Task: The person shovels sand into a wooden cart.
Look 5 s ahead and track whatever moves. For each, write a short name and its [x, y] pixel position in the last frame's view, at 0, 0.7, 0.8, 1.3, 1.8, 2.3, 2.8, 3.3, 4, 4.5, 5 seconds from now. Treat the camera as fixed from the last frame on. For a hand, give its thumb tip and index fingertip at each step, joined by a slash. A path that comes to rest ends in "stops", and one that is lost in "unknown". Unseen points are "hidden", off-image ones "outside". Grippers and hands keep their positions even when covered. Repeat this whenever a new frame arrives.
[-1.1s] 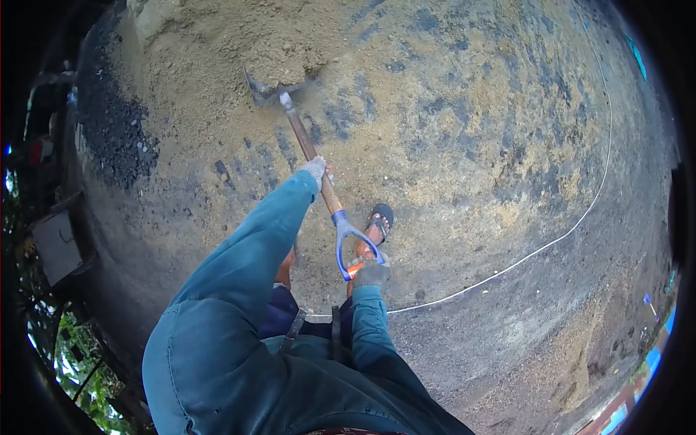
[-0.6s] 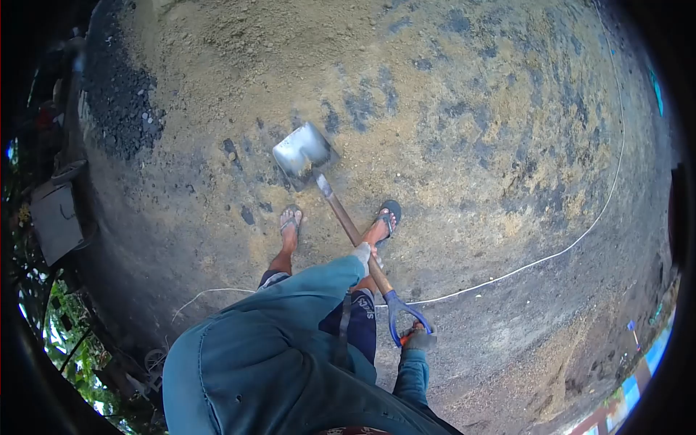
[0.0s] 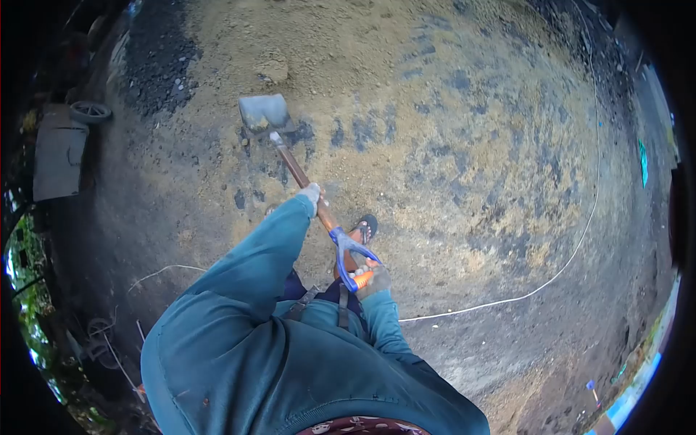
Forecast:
metal shovel with wooden shaft and blue grip: [301, 177] [235, 337] [232, 364] [271, 407] [248, 411] [206, 419] [181, 409] [177, 406] [173, 398] [156, 362] [128, 314]
left hand: [316, 186]/[319, 189] [238, 327]/[239, 327] [230, 355]/[233, 353] [268, 406]/[267, 403] [243, 413]/[243, 403] [190, 434]/[191, 430] [173, 427]/[172, 422] [175, 425]/[174, 417] [169, 417]/[170, 408] [146, 386]/[149, 377] [108, 324]/[112, 321]
right hand: [369, 259]/[370, 261] [265, 338]/[268, 330] [240, 370]/[238, 366] [220, 407]/[215, 402] [187, 386]/[185, 383] [180, 369]/[179, 366] [203, 387]/[202, 383] [213, 408]/[212, 404] [219, 405]/[219, 400] [223, 367]/[228, 363] [174, 314]/[179, 304]

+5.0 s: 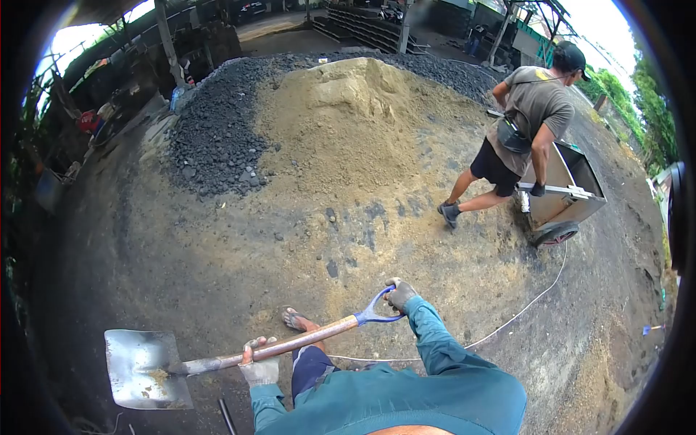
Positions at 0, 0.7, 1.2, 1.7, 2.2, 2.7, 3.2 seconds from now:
metal shovel with wooden shaft and blue grip: [259, 353] [213, 217] [180, 201] [113, 157] [114, 135] [135, 121] hidden
left hand: [245, 349]/[254, 345] [198, 243]/[205, 243] [173, 231]/[177, 230] [125, 183]/[130, 183] [133, 239]/[133, 244] [117, 229]/[120, 231] [133, 268]/[137, 269]
right hand: [385, 297]/[388, 286] [223, 118]/[226, 122] [174, 107]/[174, 112] [114, 132]/[117, 128] [115, 121]/[119, 117] [129, 110]/[131, 104] [96, 245]/[97, 252]

